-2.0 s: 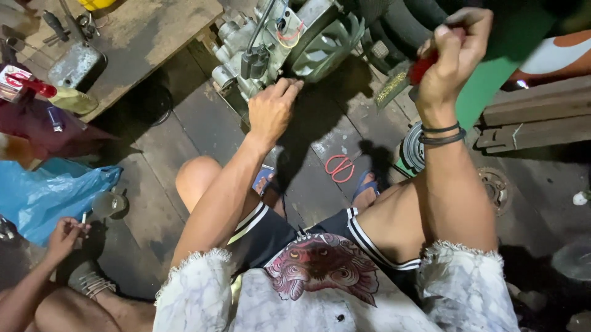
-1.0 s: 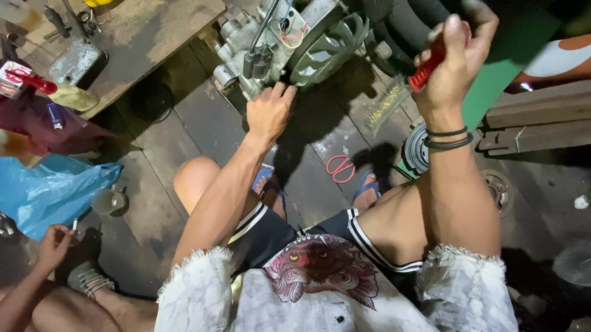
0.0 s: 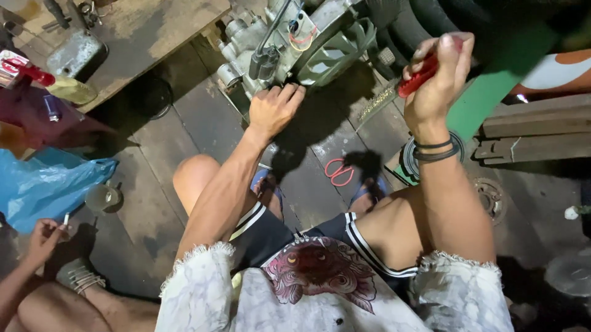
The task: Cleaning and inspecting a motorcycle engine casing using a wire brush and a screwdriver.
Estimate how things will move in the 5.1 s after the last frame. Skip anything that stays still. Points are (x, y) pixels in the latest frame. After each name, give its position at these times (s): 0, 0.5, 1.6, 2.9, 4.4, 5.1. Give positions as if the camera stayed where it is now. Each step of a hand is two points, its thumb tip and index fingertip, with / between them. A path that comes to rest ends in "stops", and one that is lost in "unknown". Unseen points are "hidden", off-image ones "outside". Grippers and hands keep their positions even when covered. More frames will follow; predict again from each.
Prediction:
wire brush with red handle: (403, 89) (395, 80) (380, 63) (370, 66) (372, 69) (398, 57)
left hand: (294, 92)/(300, 83) (299, 80)/(305, 70) (303, 81)/(305, 88) (304, 80)/(304, 86) (305, 80)/(308, 86) (306, 79)/(308, 79)
right hand: (448, 41)/(439, 44) (453, 29)/(414, 33) (463, 21)/(413, 42) (433, 37)/(395, 45) (442, 41)/(406, 44) (487, 27)/(446, 31)

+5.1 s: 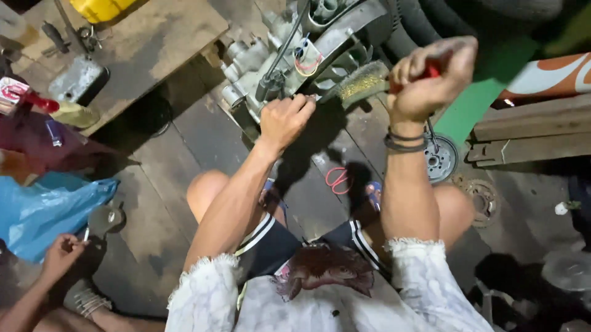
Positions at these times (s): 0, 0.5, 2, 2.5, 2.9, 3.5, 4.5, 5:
wire brush with red handle: (395, 79) (350, 96) (362, 90) (365, 87) (344, 98) (367, 84) (397, 98) (417, 88)
right hand: (475, 55)/(438, 56) (388, 65)/(370, 75) (410, 56)/(389, 68) (420, 53)/(395, 62) (382, 71)/(357, 79) (411, 54)/(383, 65) (455, 74)/(434, 63) (495, 54)/(471, 55)

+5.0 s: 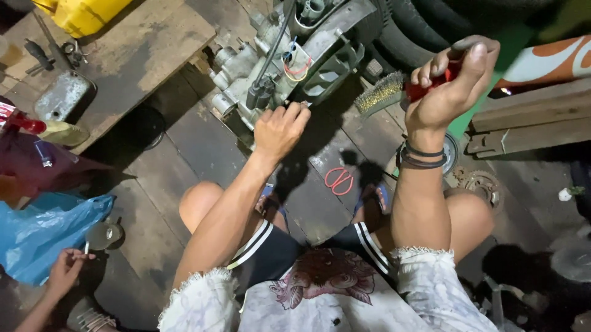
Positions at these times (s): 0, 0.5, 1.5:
wire brush with red handle: (408, 89) (406, 100) (394, 106)
left hand: (300, 105)/(298, 109) (296, 119)/(294, 106) (296, 140)/(294, 110)
right hand: (486, 52)/(461, 53) (463, 63)/(446, 67) (442, 63)/(426, 68)

